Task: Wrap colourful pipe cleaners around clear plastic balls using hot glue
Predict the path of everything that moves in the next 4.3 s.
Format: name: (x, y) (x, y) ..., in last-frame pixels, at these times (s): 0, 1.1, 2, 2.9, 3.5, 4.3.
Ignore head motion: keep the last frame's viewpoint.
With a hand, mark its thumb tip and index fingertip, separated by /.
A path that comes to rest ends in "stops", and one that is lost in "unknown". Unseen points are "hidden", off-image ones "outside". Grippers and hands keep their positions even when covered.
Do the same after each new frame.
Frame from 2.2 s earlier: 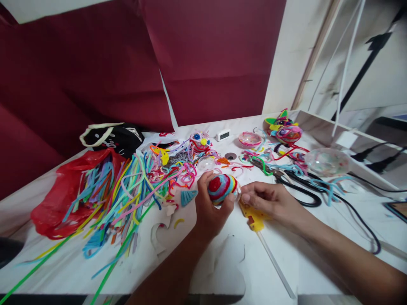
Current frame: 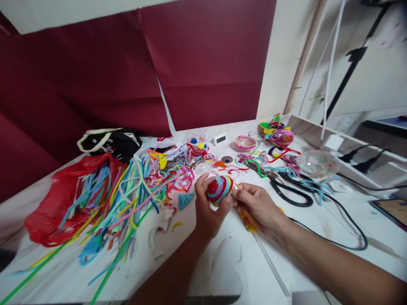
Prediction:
ball wrapped in striped pipe cleaners: (220, 191) (240, 176) (258, 161) (255, 164) (256, 164) (268, 164)
left hand: (228, 196)/(209, 177) (225, 192)/(209, 171) (192, 176)/(196, 176) (208, 183)/(210, 183) (233, 175)/(229, 169) (272, 181)/(268, 181)
right hand: (230, 194)/(237, 200) (252, 177)/(255, 181) (272, 165)/(277, 165) (260, 172)/(263, 175) (263, 175)/(264, 177) (270, 182)/(270, 188)

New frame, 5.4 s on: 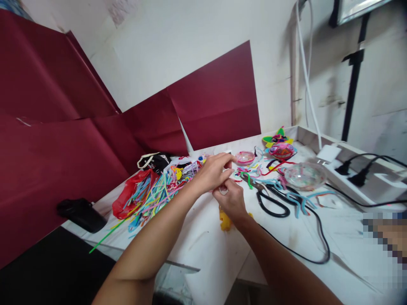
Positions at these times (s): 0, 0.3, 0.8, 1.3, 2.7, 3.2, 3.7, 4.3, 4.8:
ball wrapped in striped pipe cleaners: (214, 178) (214, 179) (215, 178) (209, 183) (205, 183) (203, 183) (202, 183) (189, 177) (188, 177)
left hand: (233, 170)/(236, 166) (224, 150)/(223, 148) (202, 170)/(202, 171) (205, 193)/(212, 181) (201, 193)/(208, 188) (202, 195)/(207, 188) (201, 192)/(205, 187) (190, 181)/(187, 180) (188, 181)/(187, 181)
right hand: (218, 187)/(218, 189) (216, 187)/(216, 188) (223, 180)/(225, 184) (216, 185)/(221, 187) (208, 189)/(212, 193) (205, 190)/(208, 194) (202, 192)/(206, 198) (212, 183)/(213, 182) (195, 189)/(197, 186)

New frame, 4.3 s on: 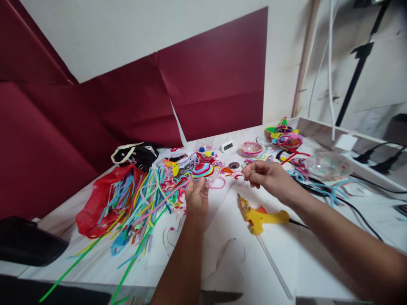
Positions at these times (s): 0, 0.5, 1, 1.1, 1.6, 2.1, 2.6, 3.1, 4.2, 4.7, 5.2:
left hand: (204, 177)/(198, 176) (203, 178)/(198, 177) (205, 178)/(197, 175) (206, 179)/(196, 174) (208, 179)/(191, 173) (204, 179)/(189, 174) (199, 179)/(184, 174) (200, 178)/(184, 174) (200, 178)/(188, 170) stops
right hand: (245, 178)/(244, 176) (212, 186)/(214, 182) (213, 184)/(214, 185) (211, 183)/(213, 183) (212, 184)/(212, 184) (215, 193)/(216, 196) (228, 179)/(224, 181) (247, 162)/(253, 160) (273, 188)/(258, 176) (255, 172)/(261, 181) (241, 164)/(245, 171)

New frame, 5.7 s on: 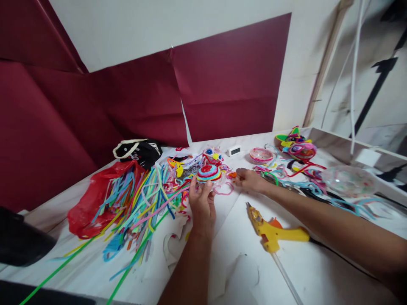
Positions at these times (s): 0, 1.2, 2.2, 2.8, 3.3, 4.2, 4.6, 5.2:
ball wrapped in striped pipe cleaners: (209, 174) (206, 174) (212, 174) (223, 176) (228, 178) (233, 181) (233, 177) (245, 172)
curved pink pipe cleaner: (225, 191) (221, 194) (261, 163) (283, 187) (277, 183) (304, 207) (317, 215) (327, 199)
left hand: (211, 181)/(196, 173) (209, 181)/(194, 174) (214, 183)/(200, 175) (224, 186)/(209, 176) (229, 187)/(214, 177) (228, 188)/(219, 179) (228, 187)/(222, 183) (238, 182)/(235, 182)
right hand: (233, 182)/(236, 183) (226, 190)/(227, 187) (262, 166)/(265, 162) (277, 177)/(281, 181) (282, 181)/(281, 179) (278, 188)/(274, 193) (280, 192)/(271, 193) (283, 187)/(277, 194)

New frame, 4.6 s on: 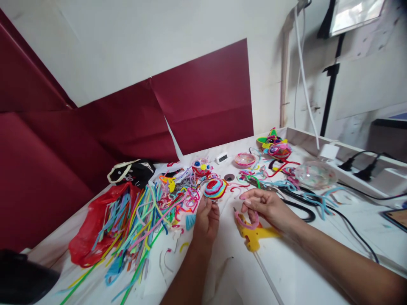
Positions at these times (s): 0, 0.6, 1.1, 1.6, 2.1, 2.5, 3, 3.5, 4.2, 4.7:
ball wrapped in striped pipe cleaners: (215, 189) (224, 183) (222, 187) (219, 187) (229, 190) (230, 192) (230, 192) (227, 191) (221, 189) (221, 189)
curved pink pipe cleaner: (247, 223) (250, 211) (232, 213) (250, 189) (247, 195) (247, 196) (247, 199) (247, 195) (242, 199) (244, 198)
left hand: (212, 198)/(206, 195) (219, 193)/(215, 194) (219, 195)/(216, 194) (213, 197)/(211, 194) (223, 200)/(222, 195) (225, 201)/(223, 196) (225, 201)/(224, 195) (222, 200)/(220, 196) (218, 197)/(217, 194) (221, 199)/(218, 189)
right hand: (245, 201)/(242, 201) (247, 196)/(246, 201) (244, 201)/(248, 210) (251, 188)/(251, 189) (242, 197)/(246, 205) (242, 199)/(249, 208) (242, 197)/(251, 206) (243, 199)/(245, 198) stops

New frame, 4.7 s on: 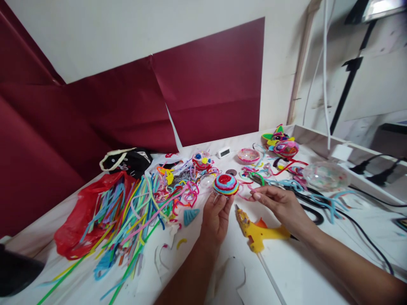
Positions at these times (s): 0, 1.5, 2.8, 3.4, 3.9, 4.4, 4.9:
ball wrapped in striped pipe cleaners: (226, 185) (235, 190) (230, 191) (230, 190) (232, 192) (233, 192) (226, 187)
curved pink pipe cleaner: (251, 196) (247, 212) (242, 213) (245, 210) (245, 211) (244, 213) (250, 212)
left hand: (226, 195)/(222, 185) (235, 200)/(231, 196) (234, 201)/(228, 203) (233, 200)/(228, 199) (238, 203)/(232, 204) (239, 204)/(235, 206) (228, 198)/(221, 196)
right hand: (253, 195)/(250, 194) (247, 215)/(242, 212) (242, 214)/(244, 215) (246, 212)/(244, 207) (243, 212)/(242, 211) (241, 212)/(243, 212) (248, 211)/(248, 210)

